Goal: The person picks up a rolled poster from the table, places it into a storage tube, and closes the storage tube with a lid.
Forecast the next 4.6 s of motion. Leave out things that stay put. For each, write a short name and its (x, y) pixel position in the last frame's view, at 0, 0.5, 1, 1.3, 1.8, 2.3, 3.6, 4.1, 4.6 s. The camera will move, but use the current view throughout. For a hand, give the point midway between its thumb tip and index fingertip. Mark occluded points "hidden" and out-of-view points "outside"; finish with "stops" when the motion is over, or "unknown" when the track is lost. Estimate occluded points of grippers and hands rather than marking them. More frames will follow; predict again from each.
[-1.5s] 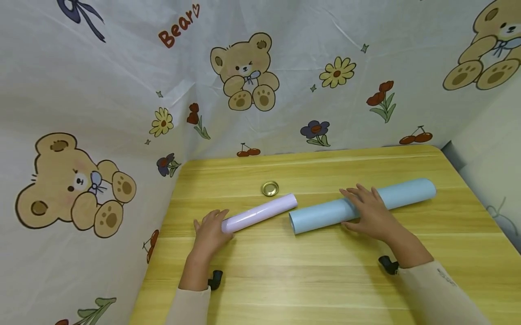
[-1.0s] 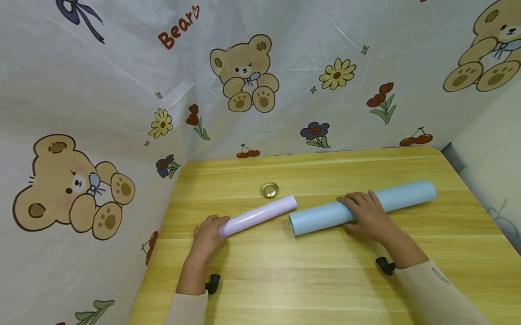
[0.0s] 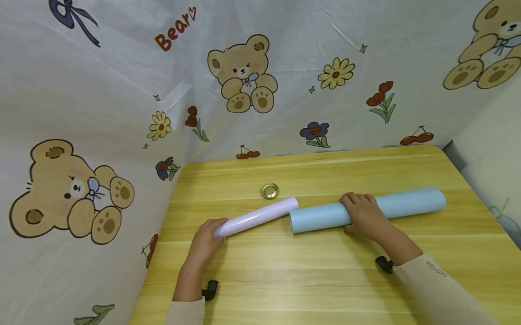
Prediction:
rolled lavender poster: (257, 217) (254, 216) (252, 213) (248, 214) (243, 213) (243, 213) (251, 211) (253, 213) (258, 212)
light blue storage tube: (369, 210) (371, 213) (375, 212) (378, 210) (384, 207) (394, 203) hidden (392, 203) (393, 204)
left hand: (228, 229) (228, 230) (224, 223) (213, 217) (202, 215) (201, 214) (208, 210) (211, 209) (212, 207)
right hand: (346, 215) (346, 215) (351, 216) (353, 212) (358, 208) (362, 206) unknown

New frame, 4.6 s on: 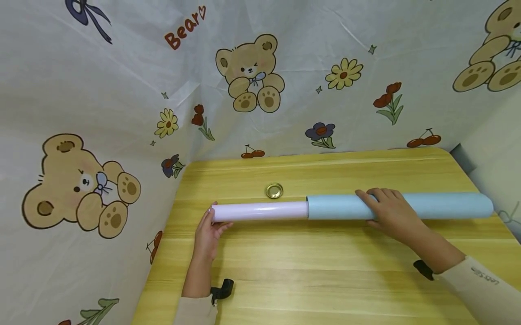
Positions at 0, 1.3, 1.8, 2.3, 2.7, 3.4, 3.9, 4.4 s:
rolled lavender poster: (262, 211) (266, 211) (269, 211) (270, 212) (270, 211) (272, 212) stops
left hand: (217, 205) (224, 207) (229, 207) (232, 208) (233, 208) (236, 209) (240, 210) (243, 210)

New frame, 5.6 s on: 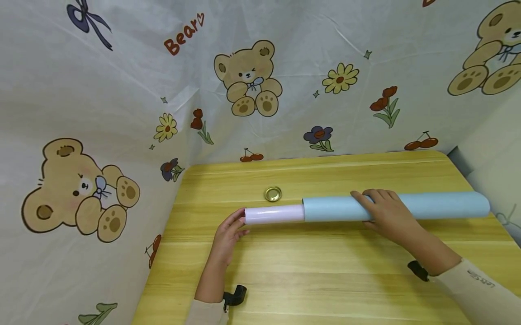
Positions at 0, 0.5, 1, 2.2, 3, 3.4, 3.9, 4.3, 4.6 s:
light blue storage tube: (396, 207) (395, 207) (393, 208) (389, 209) (388, 209) stops
left hand: (247, 214) (249, 214) (251, 214) (256, 215) (259, 216) (261, 216) (263, 216) (266, 217) (268, 217)

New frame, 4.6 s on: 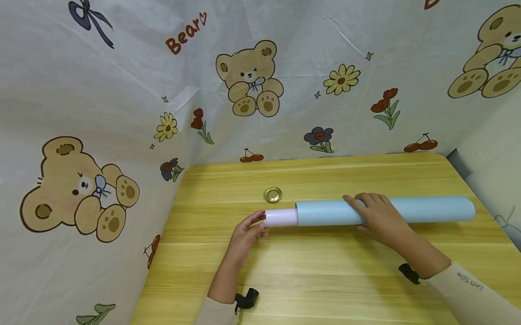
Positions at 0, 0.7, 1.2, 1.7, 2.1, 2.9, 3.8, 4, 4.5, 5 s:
light blue storage tube: (385, 211) (383, 212) (381, 212) (379, 213) (378, 213) (376, 214) (370, 216) (370, 216) (372, 217) (376, 216)
left hand: (268, 218) (271, 219) (273, 219) (275, 220) (277, 220) (281, 222) (287, 226) (287, 226) (286, 224) (278, 212)

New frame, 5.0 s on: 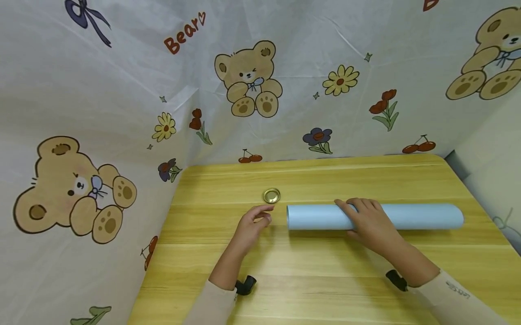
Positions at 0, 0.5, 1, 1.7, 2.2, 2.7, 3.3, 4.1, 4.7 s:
left hand: (276, 213) (275, 204) (277, 198) (279, 197) (278, 196) (278, 196) (280, 192) (280, 191) (283, 199)

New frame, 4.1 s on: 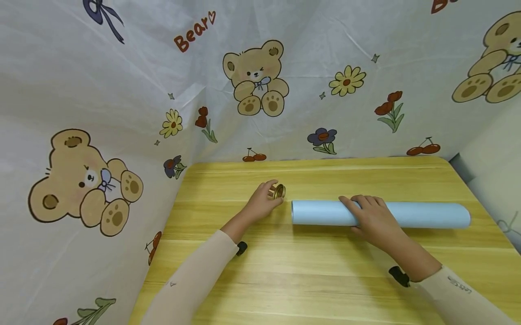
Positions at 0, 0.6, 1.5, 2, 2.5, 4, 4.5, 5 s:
light blue storage tube: (380, 214) (381, 215) (379, 215) (379, 215) (376, 216) (361, 223) (357, 223) (350, 216)
round gold lid: (279, 191) (281, 198) (289, 208) (290, 211) (288, 211) hidden hidden (266, 206)
left hand: (285, 190) (287, 198) (294, 204) (296, 208) (294, 207) (290, 207) (286, 205) (280, 199)
right hand: (349, 215) (349, 216) (348, 215) (349, 216) (346, 217) (328, 221) (325, 220) (322, 215)

